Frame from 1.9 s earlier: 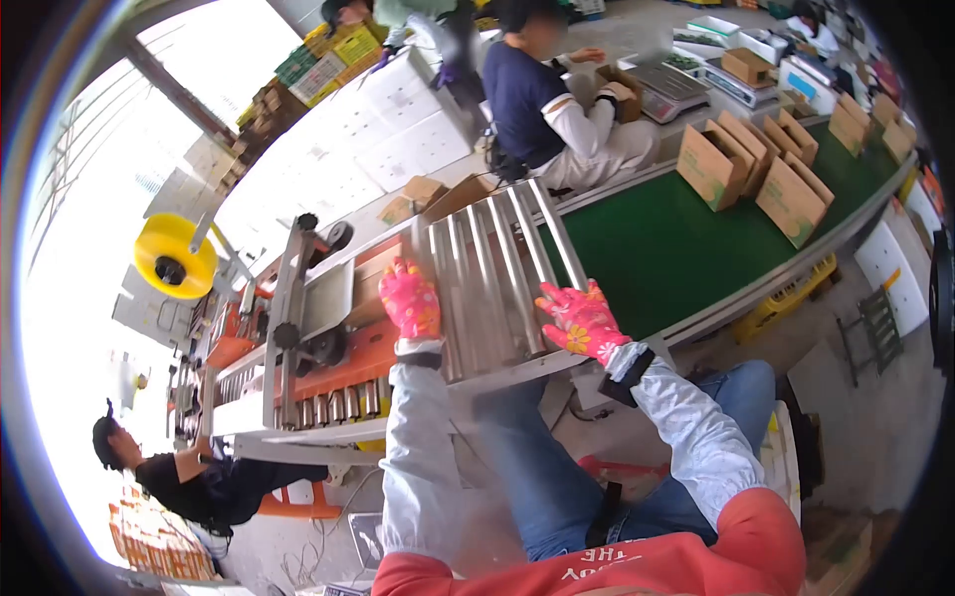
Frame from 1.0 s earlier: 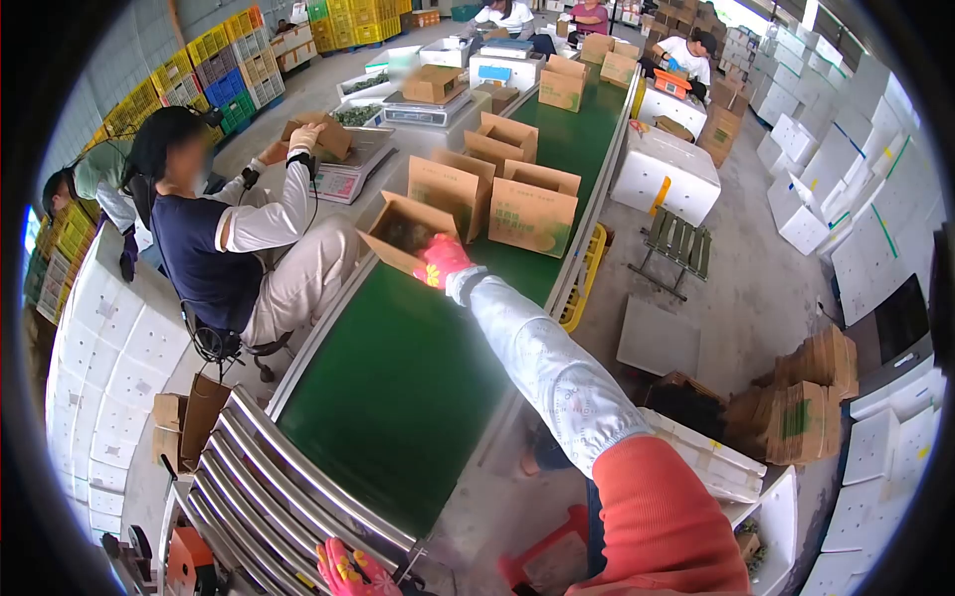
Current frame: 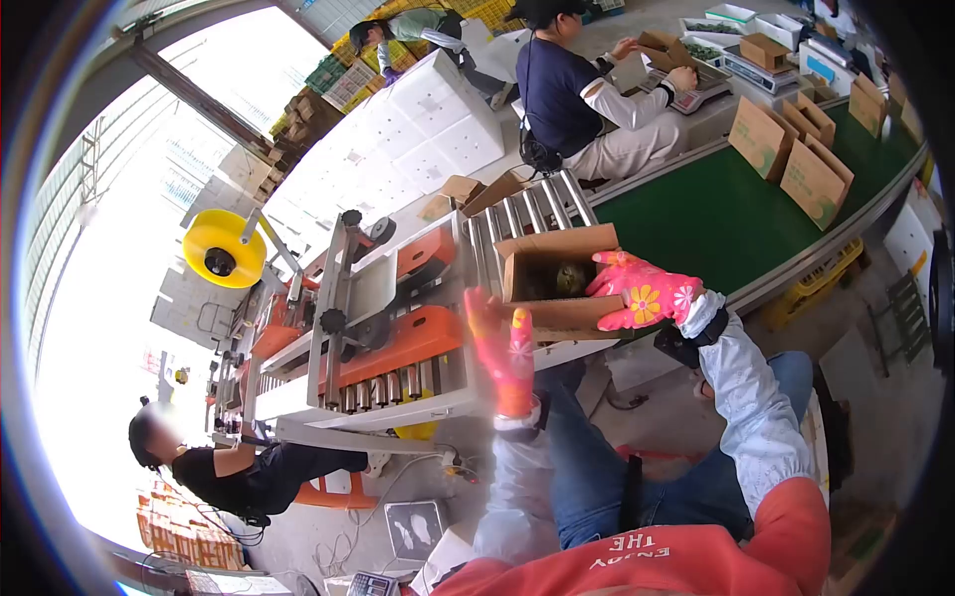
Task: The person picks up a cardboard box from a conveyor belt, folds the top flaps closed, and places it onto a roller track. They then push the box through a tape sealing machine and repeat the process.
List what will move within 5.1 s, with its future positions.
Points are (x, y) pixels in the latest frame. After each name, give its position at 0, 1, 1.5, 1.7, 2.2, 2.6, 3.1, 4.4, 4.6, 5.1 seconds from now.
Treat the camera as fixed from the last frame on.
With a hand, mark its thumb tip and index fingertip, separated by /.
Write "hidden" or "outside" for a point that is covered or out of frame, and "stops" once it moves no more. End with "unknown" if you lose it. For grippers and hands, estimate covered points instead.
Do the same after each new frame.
brown cardboard box: (560, 280) (558, 288) (524, 267) (486, 258) (408, 280) hidden hidden hidden hidden hidden
brown cardboard box: (664, 57) (664, 57) (664, 57) (664, 57) (664, 57) (664, 57) (664, 57) (696, 250) (684, 257) (518, 276)
left hand: (527, 314)/(493, 289) (500, 273)/(502, 265) (598, 272)/(567, 224) (550, 253)/(520, 215) (455, 260)/(455, 240) (484, 278)/(476, 257) (662, 424)/(666, 417) (675, 344)/(692, 347) (675, 335)/(705, 334) (478, 313)/(444, 290)
right hand: (602, 324)/(598, 295) (586, 240)/(586, 234) (594, 234)/(591, 221) (582, 282)/(576, 268) (580, 309)/(574, 291) (534, 381)/(531, 366) (579, 284)/(580, 252) (676, 275)/(693, 278) (675, 306)/(694, 304) (553, 319)/(544, 292)

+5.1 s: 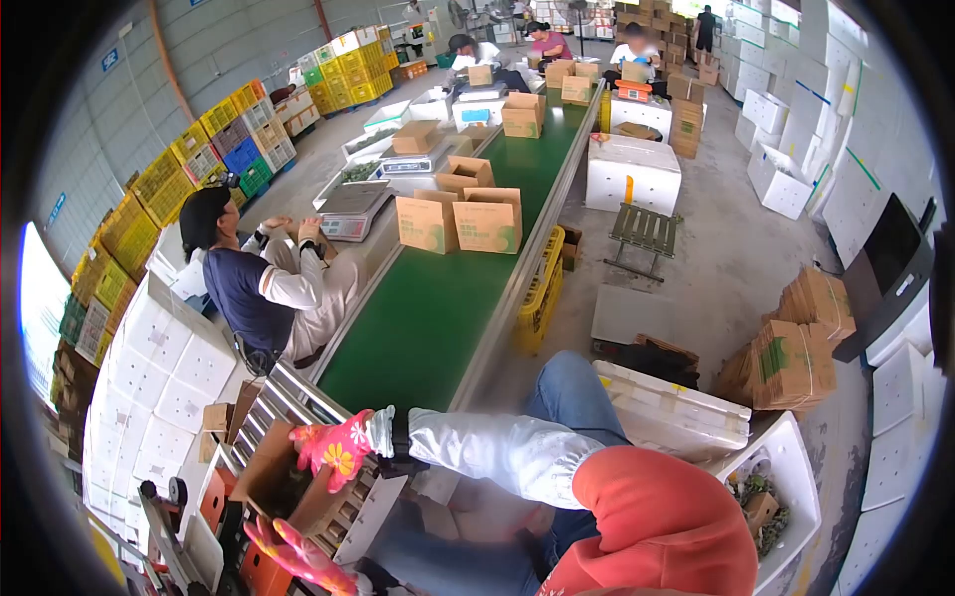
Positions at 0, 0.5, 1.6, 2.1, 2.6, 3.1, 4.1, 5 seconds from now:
brown cardboard box: (293, 477) (285, 464) (306, 470) (257, 470) (220, 528) hidden hidden hidden
brown cardboard box: (427, 222) (427, 222) (427, 222) (427, 222) (427, 222) (427, 222) (427, 222) (369, 315)
left hand: (279, 527)/(244, 523) (256, 477)/(230, 475) (283, 479)/(254, 468) (291, 454)/(253, 434) (285, 503)/(277, 486) (479, 494)/(485, 483) (458, 492)/(464, 485) (468, 494)/(473, 481)
right hand: (338, 495)/(318, 478) (287, 453)/(248, 410) (295, 433)/(289, 434) (304, 455)/(296, 436) (334, 476)/(321, 463) (336, 470)/(322, 463) (335, 469)/(321, 464) (361, 343)/(365, 320)

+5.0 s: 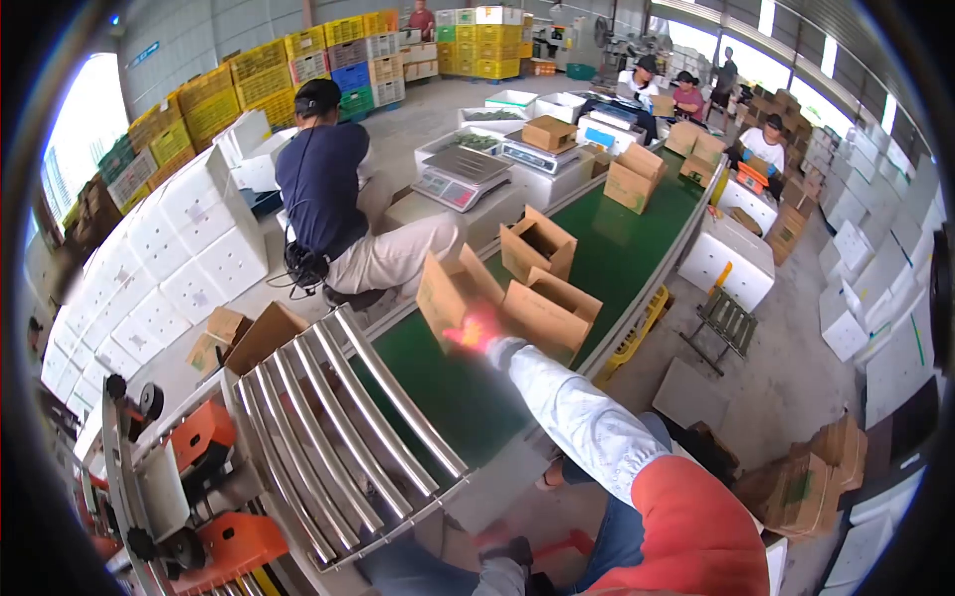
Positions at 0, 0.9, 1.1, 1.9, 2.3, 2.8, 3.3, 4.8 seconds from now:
brown cardboard box: (457, 297) (512, 430) (473, 401) (348, 502) (353, 504) (275, 476) (211, 510) hidden
brown cardboard box: (549, 317) (549, 317) (549, 317) (549, 317) (549, 317) (549, 317) (506, 355) (369, 503)
left hand: (474, 516)/(484, 504) (509, 491)/(536, 478) (476, 508)/(482, 485) (279, 479)/(269, 470) (291, 478)/(282, 474) (345, 431)/(297, 396) (376, 499)/(359, 469) (285, 462)/(292, 453)
right hand: (448, 328)/(461, 304) (522, 490)/(539, 473) (522, 496)/(513, 463) (370, 445)/(358, 402) (374, 435)/(366, 427) (516, 391)/(539, 355) (485, 395)/(500, 386) (394, 440)/(392, 412)

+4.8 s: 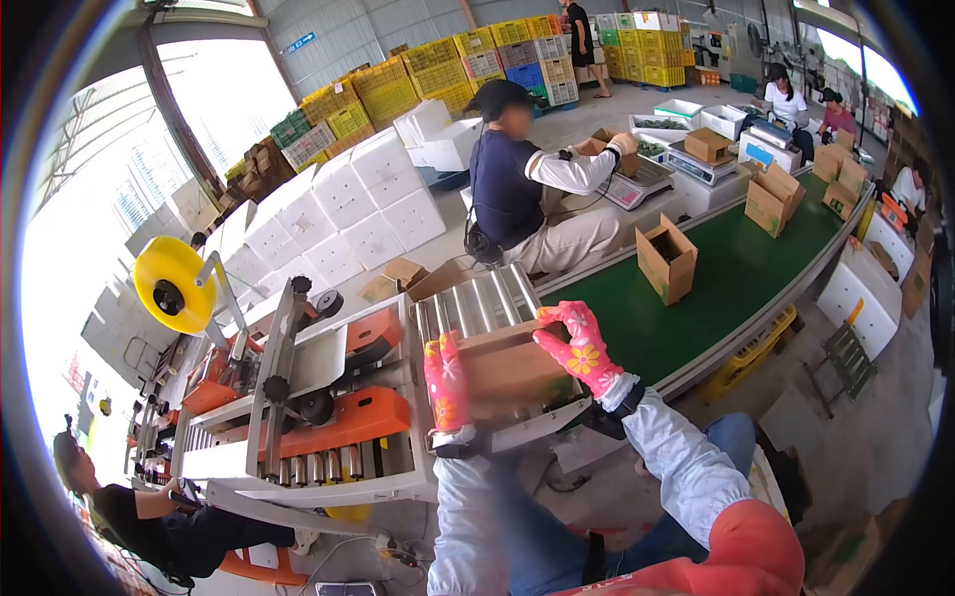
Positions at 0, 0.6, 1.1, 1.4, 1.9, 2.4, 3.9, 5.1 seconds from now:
brown cardboard box: (504, 370) (517, 366) (462, 349) (391, 347) (361, 359) hidden hidden hidden
brown cardboard box: (666, 259) (666, 259) (666, 259) (666, 259) (666, 259) (664, 253) (486, 361) (480, 366)
left hand: (450, 340)/(456, 338) (460, 340)/(461, 336) (533, 344)/(510, 305) (445, 347)/(420, 310) (557, 381)/(541, 362) (559, 376)/(549, 363) (455, 341)/(411, 316) (564, 371)/(538, 324)
right hand: (536, 337)/(542, 315) (546, 327)/(538, 318) (546, 341)/(538, 323) (535, 391)/(527, 370) (580, 364)/(577, 343) (654, 287)/(664, 269) (518, 337)/(513, 299) (544, 322)/(536, 308)

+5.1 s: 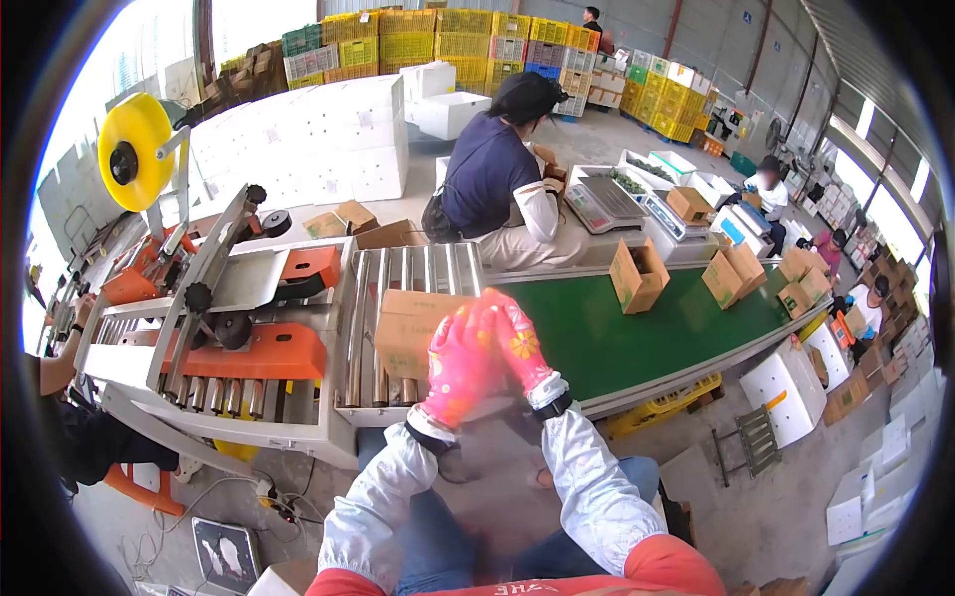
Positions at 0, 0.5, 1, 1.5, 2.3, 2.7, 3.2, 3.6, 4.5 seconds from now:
brown cardboard box: (425, 335) (313, 279) (297, 290) hidden hidden hidden hidden hidden hidden
brown cardboard box: (639, 274) (639, 274) (639, 274) (639, 274) (584, 386) (501, 323) (438, 324) (440, 337) (460, 348)
left hand: (498, 365)/(489, 310) (356, 303)/(343, 261) (473, 369)/(466, 345) (470, 368)/(464, 347) (543, 442)/(566, 452) (489, 413)/(493, 395) (381, 314)/(354, 290) (404, 319)/(380, 300) (414, 326)/(407, 319)
right hand: (494, 310)/(490, 294) (463, 369)/(463, 343) (572, 346)/(587, 324) (624, 294)/(639, 285) (547, 416)/(565, 411) (514, 386)/(521, 363) (458, 364)/(470, 362) (480, 328)/(481, 297) (491, 327)/(484, 322)

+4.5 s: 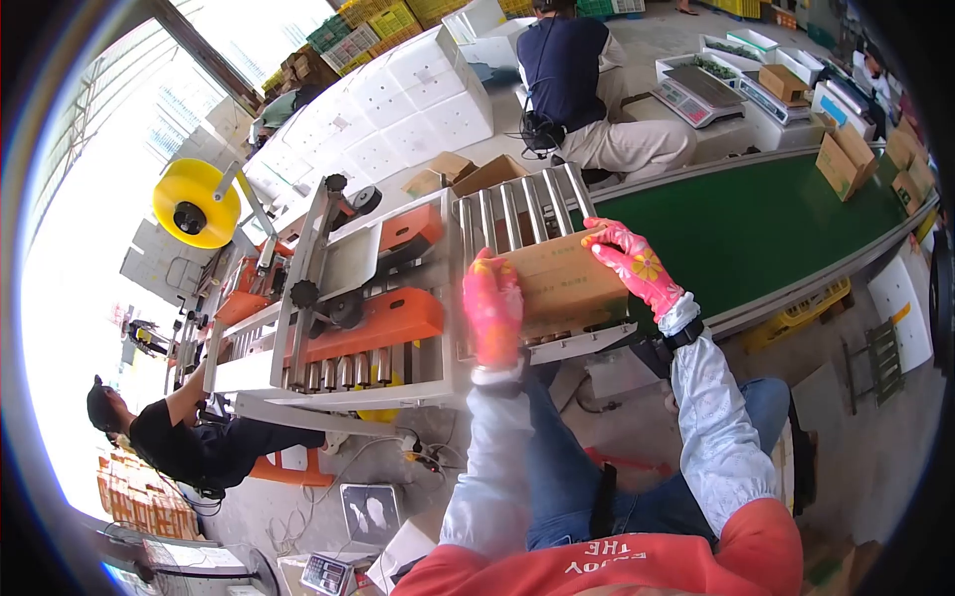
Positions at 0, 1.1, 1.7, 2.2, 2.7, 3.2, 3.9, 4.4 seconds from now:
brown cardboard box: (561, 283) (405, 261) hidden hidden hidden hidden hidden hidden
left hand: (516, 266)/(508, 261) (500, 307)/(493, 277) (599, 447)/(606, 440) (622, 431)/(620, 428) (619, 405)/(614, 400) (624, 396)/(617, 391) (627, 393)/(620, 387) (624, 405)/(618, 399)
right hand: (596, 252)/(588, 248) (582, 302)/(578, 286) (801, 562)/(797, 564) (578, 295)/(567, 273) (556, 287)/(546, 272) (553, 286)/(546, 272) (555, 287)/(546, 273) (591, 290)/(580, 274)

